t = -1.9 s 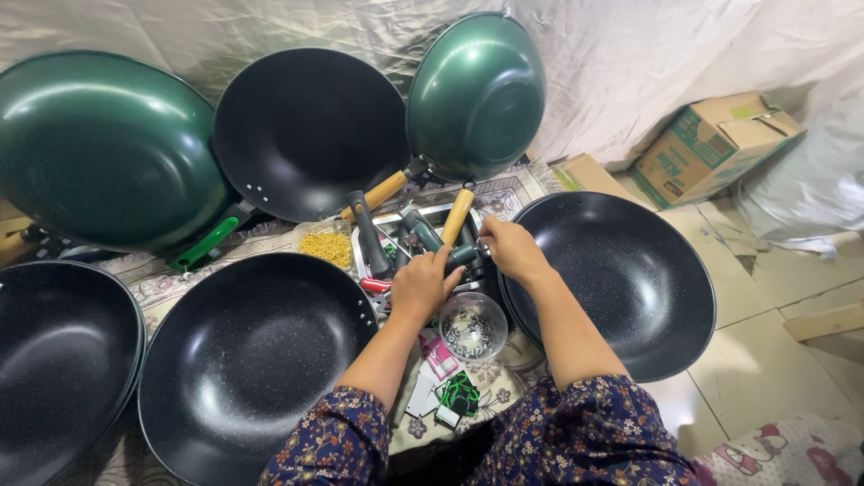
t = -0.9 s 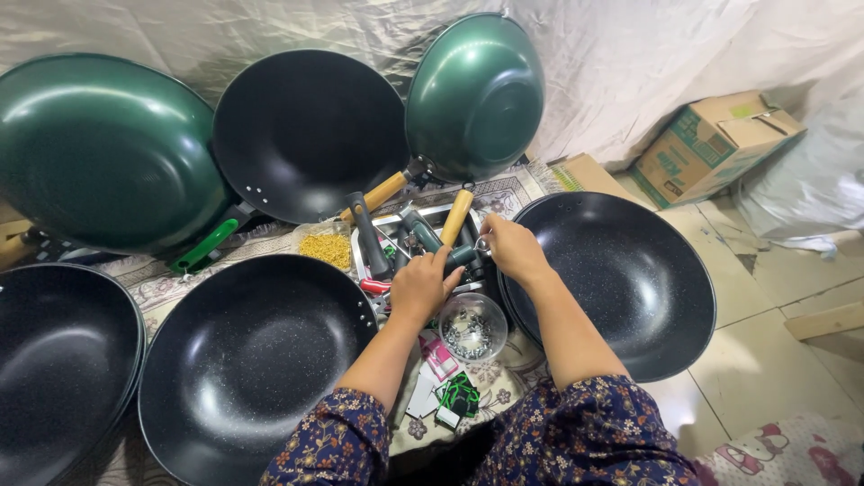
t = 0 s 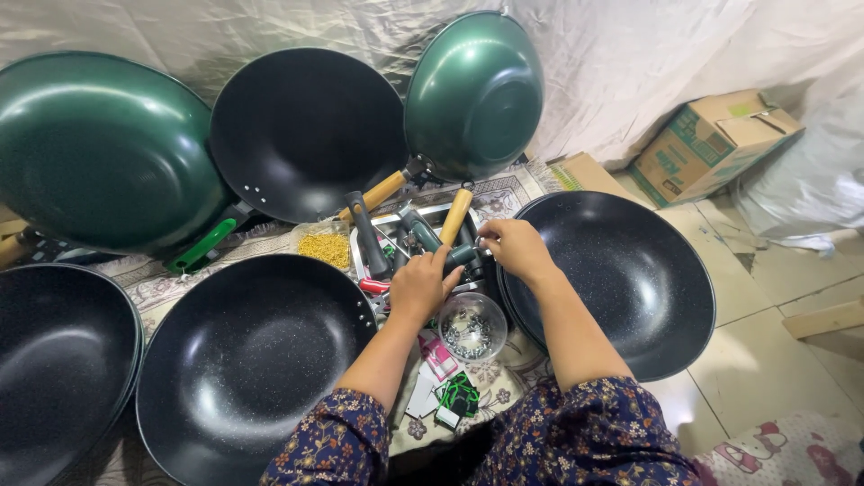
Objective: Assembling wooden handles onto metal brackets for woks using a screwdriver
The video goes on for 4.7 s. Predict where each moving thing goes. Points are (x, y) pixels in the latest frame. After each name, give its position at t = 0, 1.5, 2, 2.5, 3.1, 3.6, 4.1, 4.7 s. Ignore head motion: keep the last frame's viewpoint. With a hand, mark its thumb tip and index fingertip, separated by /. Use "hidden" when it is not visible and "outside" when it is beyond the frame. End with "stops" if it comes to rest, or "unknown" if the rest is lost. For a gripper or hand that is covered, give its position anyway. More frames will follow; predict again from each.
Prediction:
dark green wok handle: (452, 259) (451, 260) (452, 259) (452, 260) (452, 259) (452, 262) (439, 269) (434, 272)
left hand: (459, 271)/(443, 250) (459, 272)/(443, 250) (459, 271)/(443, 250) (460, 272)/(443, 251) (460, 272)/(443, 251) (459, 279)/(447, 251) (413, 295)/(411, 271) (390, 305)/(388, 285)

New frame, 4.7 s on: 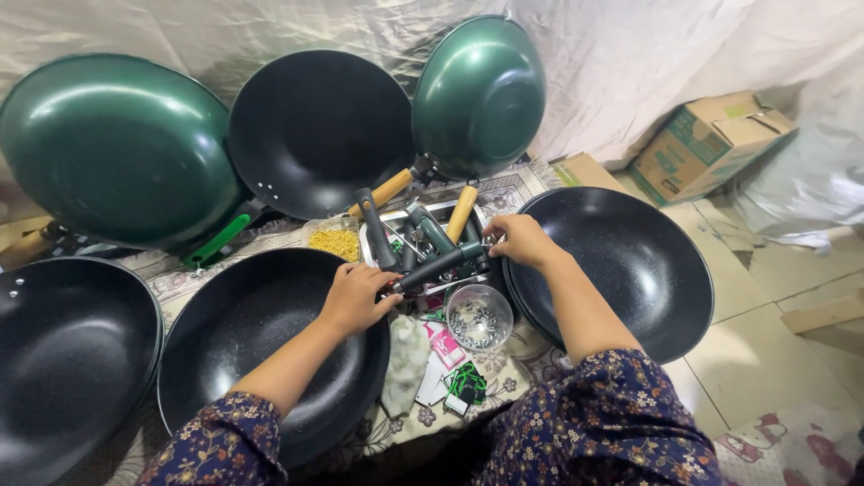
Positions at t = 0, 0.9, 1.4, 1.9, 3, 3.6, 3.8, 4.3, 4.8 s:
dark green wok handle: (440, 266) (441, 266) (441, 266) (442, 266) (442, 265) (441, 265) (442, 266) (447, 263) (466, 255)
left hand: (398, 298)/(395, 278) (399, 300)/(396, 282) (410, 295)/(400, 279) (408, 295)/(400, 281) (407, 294)/(400, 280) (406, 295)/(400, 282) (406, 295)/(400, 282) (441, 295)/(439, 249) (466, 286)/(466, 242)

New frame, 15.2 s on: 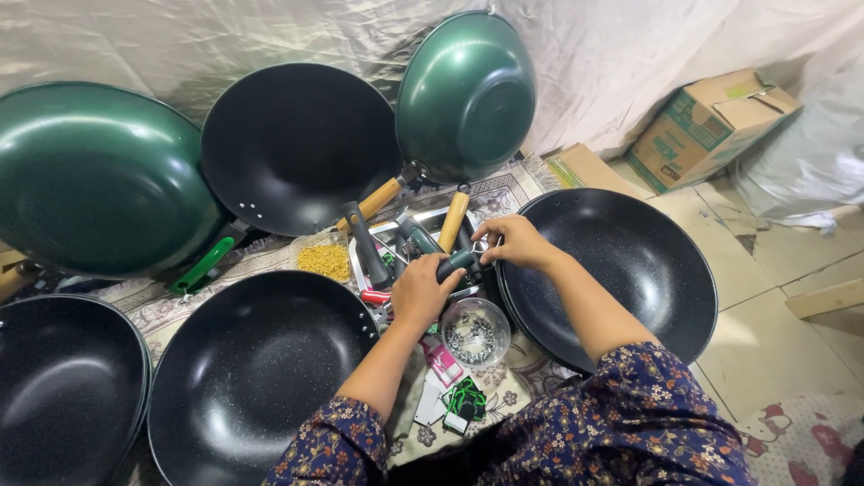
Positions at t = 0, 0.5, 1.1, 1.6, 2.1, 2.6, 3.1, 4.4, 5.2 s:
right hand: (482, 263)/(477, 242) (472, 246)/(472, 242) (479, 261)/(471, 240) (475, 238)/(477, 246) (479, 257)/(477, 236) (477, 238)/(480, 245) (474, 235)/(478, 240) (476, 240)/(481, 240) (482, 247)/(480, 240)

